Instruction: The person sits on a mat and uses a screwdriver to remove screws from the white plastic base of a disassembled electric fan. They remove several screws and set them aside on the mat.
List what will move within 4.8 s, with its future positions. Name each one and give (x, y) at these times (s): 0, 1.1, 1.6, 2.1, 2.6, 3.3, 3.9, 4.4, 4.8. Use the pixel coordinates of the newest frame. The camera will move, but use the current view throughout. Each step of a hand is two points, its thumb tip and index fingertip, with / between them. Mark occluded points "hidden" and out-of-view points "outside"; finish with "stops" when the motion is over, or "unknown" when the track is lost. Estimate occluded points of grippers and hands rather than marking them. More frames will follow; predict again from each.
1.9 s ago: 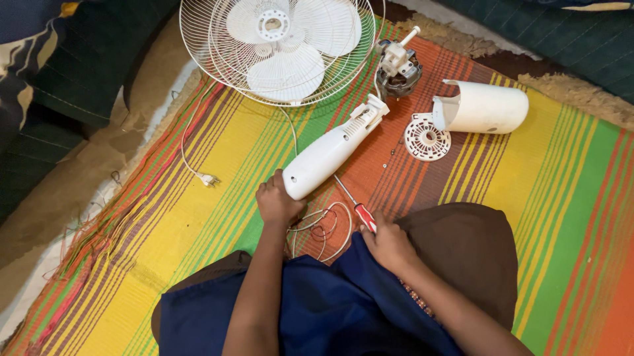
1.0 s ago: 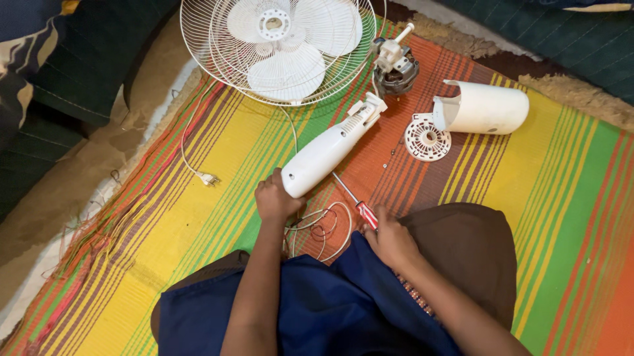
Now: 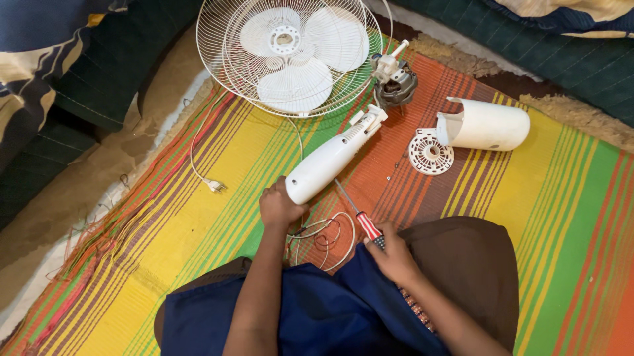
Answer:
red and white handled screwdriver: (361, 215) (367, 211) (394, 189) (367, 215) (320, 234) (258, 209) (258, 212) (242, 202) (239, 203)
white plastic fan base column: (333, 157) (329, 156) (329, 166) (333, 163) (328, 169) (317, 169) stops
left hand: (306, 205)/(284, 178) (303, 205)/(286, 182) (297, 221)/(269, 197) (278, 210)/(282, 211) (268, 206)/(284, 206) (214, 209)/(226, 197) (231, 209)/(235, 199) (246, 212)/(237, 193) (257, 205)/(228, 191)
right hand: (366, 238)/(374, 226) (386, 234)/(394, 221) (433, 207)/(428, 199) (402, 215)/(399, 206) (335, 240)/(338, 220) (259, 220)/(252, 196) (255, 222)/(254, 200) (247, 202)/(244, 187) (260, 218)/(256, 194)

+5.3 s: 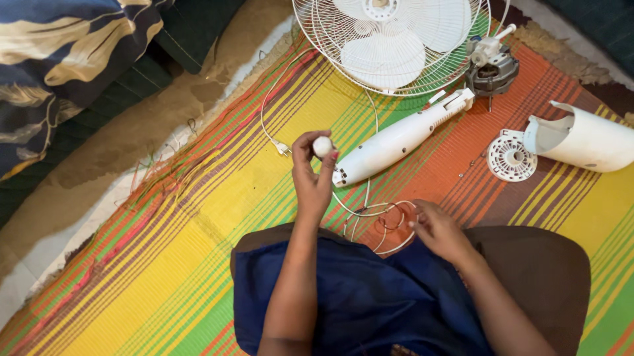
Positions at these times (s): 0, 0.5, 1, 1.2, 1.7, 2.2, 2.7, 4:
red and white handled screwdriver: (323, 148) (320, 144) (314, 152) (313, 154) (311, 155) (312, 151) (320, 147) (324, 147)
left hand: (336, 149)/(320, 133) (321, 145)/(316, 130) (315, 156)/(311, 140) (326, 150)/(311, 143) (322, 154)/(308, 146) (310, 151)/(301, 140) (324, 149)/(313, 139) (339, 155)/(322, 142)
right hand: (412, 223)/(415, 200) (394, 192)/(396, 180) (346, 156)/(356, 147) (351, 157)/(358, 148) stops

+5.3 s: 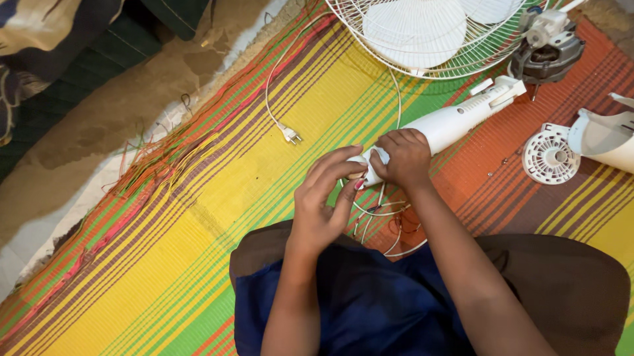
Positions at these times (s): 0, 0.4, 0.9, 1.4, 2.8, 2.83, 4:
red and white handled screwdriver: (357, 167) (352, 167) (361, 166) (365, 167) hidden hidden (438, 266)
white plastic fan base column: (436, 130) (438, 129) (440, 129) (441, 128) (427, 116) (427, 116) (453, 164)
metal fan motor: (547, 49) (547, 49) (547, 49) (547, 49) (547, 49) (547, 49) (603, 134)
left hand: (357, 181)/(359, 168) (362, 172)/(352, 171) (362, 180)/(360, 161) (364, 180)/(365, 159) (333, 156)/(342, 153) (335, 155)/(343, 152) (390, 203)/(368, 164)
right hand: (373, 150)/(379, 145) (376, 150)/(381, 146) (377, 150)/(382, 146) (376, 149)/(381, 144) (354, 178)/(337, 164) (357, 180)/(340, 165) (461, 314)/(469, 284)

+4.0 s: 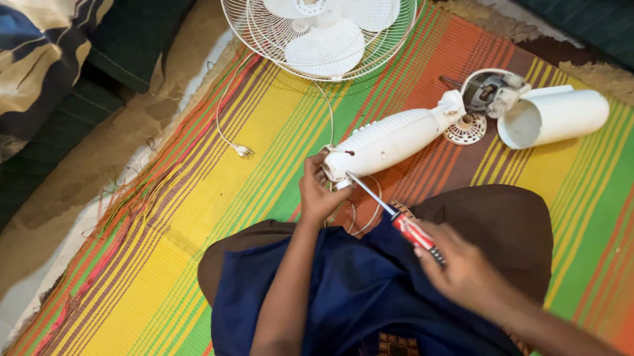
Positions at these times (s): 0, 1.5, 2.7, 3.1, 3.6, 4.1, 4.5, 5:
red and white handled screwdriver: (395, 216) (360, 212) (435, 134) (442, 115) (426, 101) (427, 112) (396, 185) (386, 193)
white plastic fan base column: (392, 139) (384, 133) (381, 142) (380, 138) (371, 129) (373, 122) (376, 120) (378, 119)
metal fan motor: (492, 94) (489, 90) (487, 84) (486, 55) (466, 44) (466, 52) stops
left hand: (352, 184)/(327, 156) (346, 165)/(322, 144) (348, 179)/(323, 157) (349, 178)/(320, 161) (344, 172)/(318, 155) (343, 167)/(316, 149) stops
right hand: (422, 248)/(423, 223) (382, 232)/(365, 235) (418, 132)/(418, 132) (414, 125)/(417, 123) (402, 112)/(403, 116) (411, 130)/(430, 114) (408, 201)/(409, 182) (397, 209)/(398, 193)

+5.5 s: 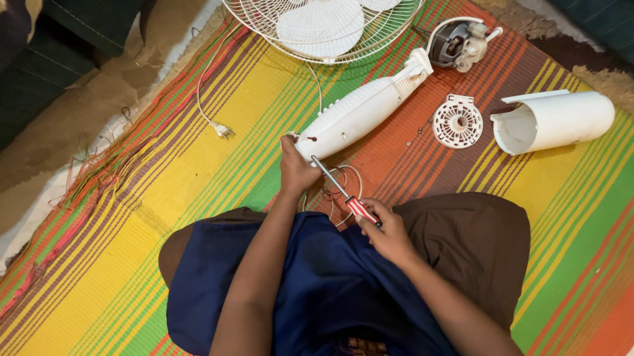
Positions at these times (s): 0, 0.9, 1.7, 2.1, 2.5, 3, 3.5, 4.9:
red and white handled screwdriver: (351, 201) (352, 199) (361, 191) (355, 186) (345, 191) (339, 195) (332, 197) (399, 118)
left hand: (321, 158)/(294, 138) (319, 155)/(296, 134) (317, 146)/(288, 125) (317, 146)/(287, 124) (317, 148)/(286, 125) (314, 153)/(285, 128) (316, 154)/(290, 130) (329, 167)/(296, 141)
right hand: (360, 217)/(359, 203) (361, 215)/(361, 203) (372, 209)/(376, 190) (367, 205)/(370, 186) (353, 210)/(358, 193) (354, 204)/(344, 202) (340, 207)/(338, 204) (392, 105)/(384, 115)

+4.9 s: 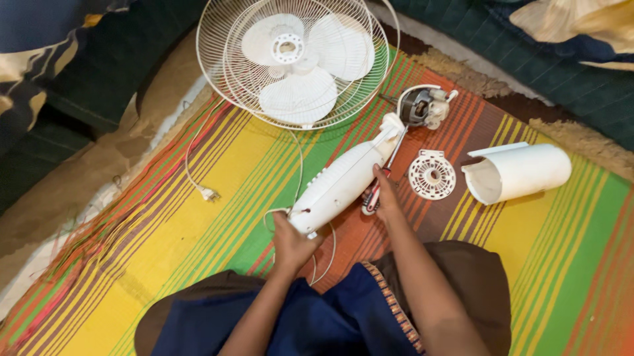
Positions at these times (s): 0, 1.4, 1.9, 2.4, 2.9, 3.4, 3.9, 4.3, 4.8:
red and white handled screwdriver: (382, 176) (380, 162) (377, 163) (375, 160) (378, 162) (373, 172) (356, 251) (338, 263) (328, 261)
metal fan motor: (425, 107) (404, 79) (395, 82) stops
left hand: (319, 230)/(286, 206) (327, 243)/(314, 227) (328, 242)/(314, 227) (336, 239)/(318, 228) (340, 241)/(324, 227) (332, 241)/(321, 222) stops
right hand: (374, 165)/(369, 174) (357, 169)/(368, 173) (354, 178)/(370, 166) (354, 177)/(370, 167) (357, 176)/(376, 151) (359, 184)/(380, 159) (376, 272)/(370, 251) (356, 283)/(347, 265) (346, 279)/(337, 265)

